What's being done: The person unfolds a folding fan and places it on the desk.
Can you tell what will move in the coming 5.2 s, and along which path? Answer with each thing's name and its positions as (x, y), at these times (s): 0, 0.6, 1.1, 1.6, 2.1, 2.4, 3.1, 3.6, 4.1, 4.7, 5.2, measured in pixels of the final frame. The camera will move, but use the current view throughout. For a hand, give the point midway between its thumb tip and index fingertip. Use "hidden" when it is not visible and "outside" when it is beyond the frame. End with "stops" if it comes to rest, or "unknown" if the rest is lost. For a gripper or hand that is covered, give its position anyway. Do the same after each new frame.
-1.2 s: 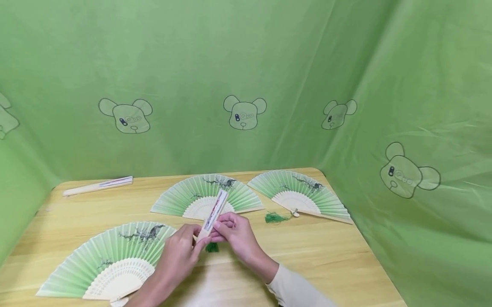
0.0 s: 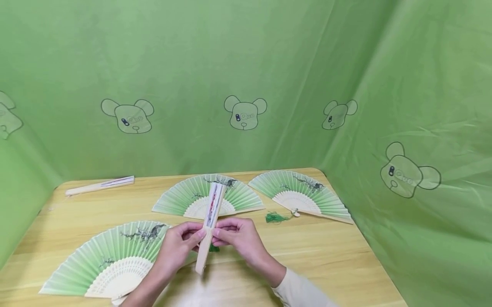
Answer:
white folding fan with red blossoms: (210, 226) (210, 225) (211, 223) (210, 222) (210, 222) (210, 222) (208, 221) (208, 220) (208, 218) (207, 213) (208, 209)
left hand: (219, 229) (219, 229) (219, 230) (217, 228) (216, 229) (215, 230) (211, 232) (208, 232) (206, 231) (203, 229) (202, 227)
right hand: (225, 229) (225, 230) (227, 232) (228, 229) (230, 229) (231, 228) (233, 229) (235, 228) (237, 227) (238, 223) (242, 221)

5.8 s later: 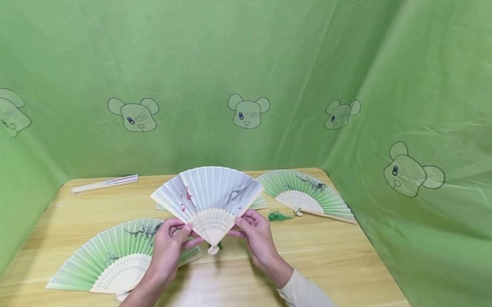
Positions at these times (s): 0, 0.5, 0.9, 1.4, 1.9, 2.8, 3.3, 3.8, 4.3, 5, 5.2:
white folding fan with red blossoms: (211, 204) (212, 201) (210, 197) (210, 194) (211, 190) (212, 189) (220, 193) (235, 193) (252, 195) (274, 217) (279, 223)
left hand: (203, 223) (202, 221) (200, 221) (197, 219) (197, 217) (184, 208) (182, 208) (192, 213) (207, 220) (229, 239) (233, 245)
right hand: (247, 216) (249, 214) (251, 212) (254, 210) (257, 209) (268, 203) (285, 205) (307, 208) (327, 213) (344, 237) (350, 245)

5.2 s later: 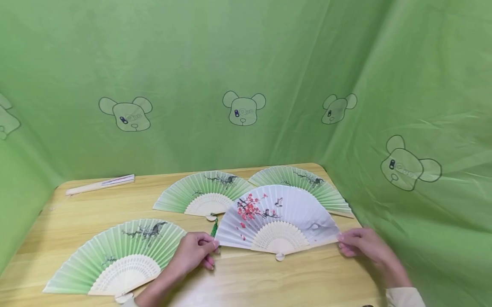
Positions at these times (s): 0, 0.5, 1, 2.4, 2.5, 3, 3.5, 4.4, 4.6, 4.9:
white folding fan with red blossoms: (278, 220) (289, 229) (294, 241) (289, 245) stops
left hand: (232, 243) (240, 257) (240, 271) (240, 264) (239, 264) (237, 263) (231, 257) (211, 232) (207, 227) (200, 217)
right hand: (348, 239) (360, 248) (367, 258) (364, 254) (364, 253) (358, 243) (347, 229) (326, 218) (321, 216) (314, 214)

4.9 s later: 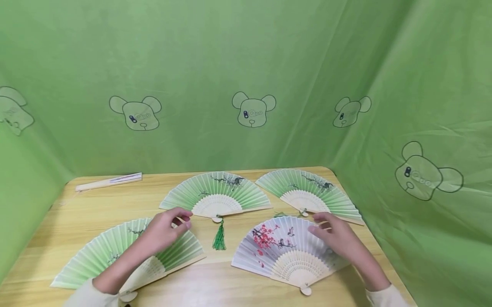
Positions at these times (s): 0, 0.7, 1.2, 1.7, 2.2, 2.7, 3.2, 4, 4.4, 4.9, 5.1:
left hand: (205, 218) (189, 207) (179, 198) (167, 191) (159, 187) (151, 182) (143, 181) (126, 182) (122, 180) stops
right hand: (322, 220) (306, 215) (294, 217) (283, 213) (275, 210) (264, 208) (252, 210) (240, 216) (231, 221) (223, 225) (220, 225)

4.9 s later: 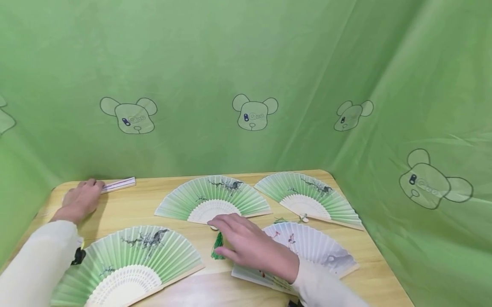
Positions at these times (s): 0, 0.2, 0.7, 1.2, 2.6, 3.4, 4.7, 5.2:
closed white bamboo folding fan: (100, 189) (100, 192) (99, 196) (99, 203) (96, 216) (99, 221) (114, 227) (119, 233)
left hand: (114, 187) (113, 189) (114, 193) (114, 203) (113, 213) (118, 215) (129, 222) (135, 227)
right hand: (224, 235) (220, 235) (210, 235) (204, 235) (186, 229) (179, 221) (174, 212) (167, 211)

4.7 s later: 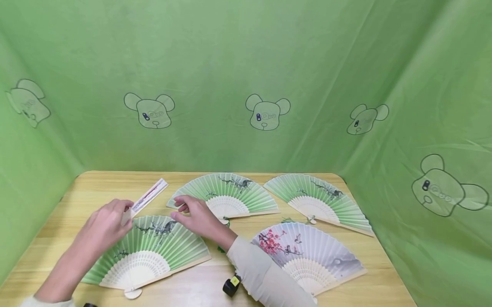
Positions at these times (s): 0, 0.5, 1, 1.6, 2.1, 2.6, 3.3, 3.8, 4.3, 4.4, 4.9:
closed white bamboo folding fan: (131, 213) (135, 219) (138, 221) (143, 222) (155, 223) (162, 227) (177, 231) (189, 230) (199, 230) (201, 230) (207, 230)
left hand: (144, 211) (150, 215) (151, 219) (157, 220) (169, 221) (177, 224) (191, 229) (202, 229) (212, 228) (214, 229) (221, 229)
right hand: (185, 205) (179, 203) (177, 200) (183, 199) (193, 200) (201, 203) (216, 210) (227, 212) (239, 212) stops

